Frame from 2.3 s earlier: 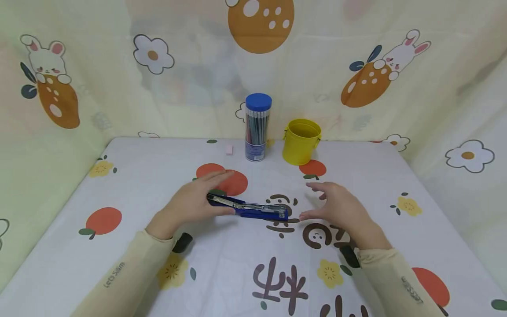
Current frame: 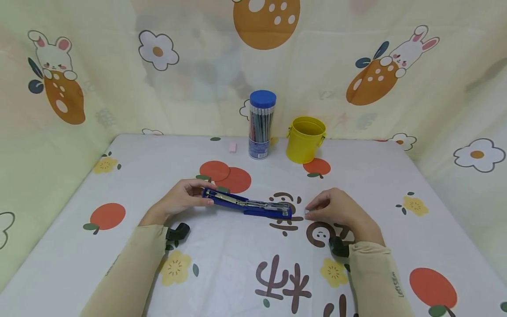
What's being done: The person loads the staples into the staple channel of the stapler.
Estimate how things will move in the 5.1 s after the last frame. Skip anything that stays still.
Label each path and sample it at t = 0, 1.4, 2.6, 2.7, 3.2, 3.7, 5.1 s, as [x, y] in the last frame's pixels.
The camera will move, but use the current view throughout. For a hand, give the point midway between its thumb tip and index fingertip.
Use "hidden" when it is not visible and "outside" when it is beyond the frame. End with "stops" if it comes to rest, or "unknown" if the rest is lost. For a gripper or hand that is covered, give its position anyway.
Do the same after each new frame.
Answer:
blue stapler: [247, 206] [247, 206] [247, 206] [247, 206] [247, 206] [250, 208] [266, 208]
small strip of silver staples: [307, 212] [278, 205] [273, 207] [273, 207] hidden hidden hidden
left hand: [224, 194] [224, 194] [224, 194] [224, 194] [225, 193] [238, 186] [271, 203]
right hand: [312, 211] [287, 205] [286, 209] [286, 209] [285, 203] [285, 203] [289, 199]

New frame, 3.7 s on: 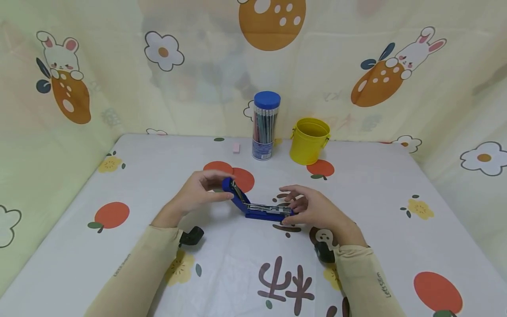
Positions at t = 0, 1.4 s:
blue stapler: [253, 209] [269, 209]
left hand: [242, 187] [274, 204]

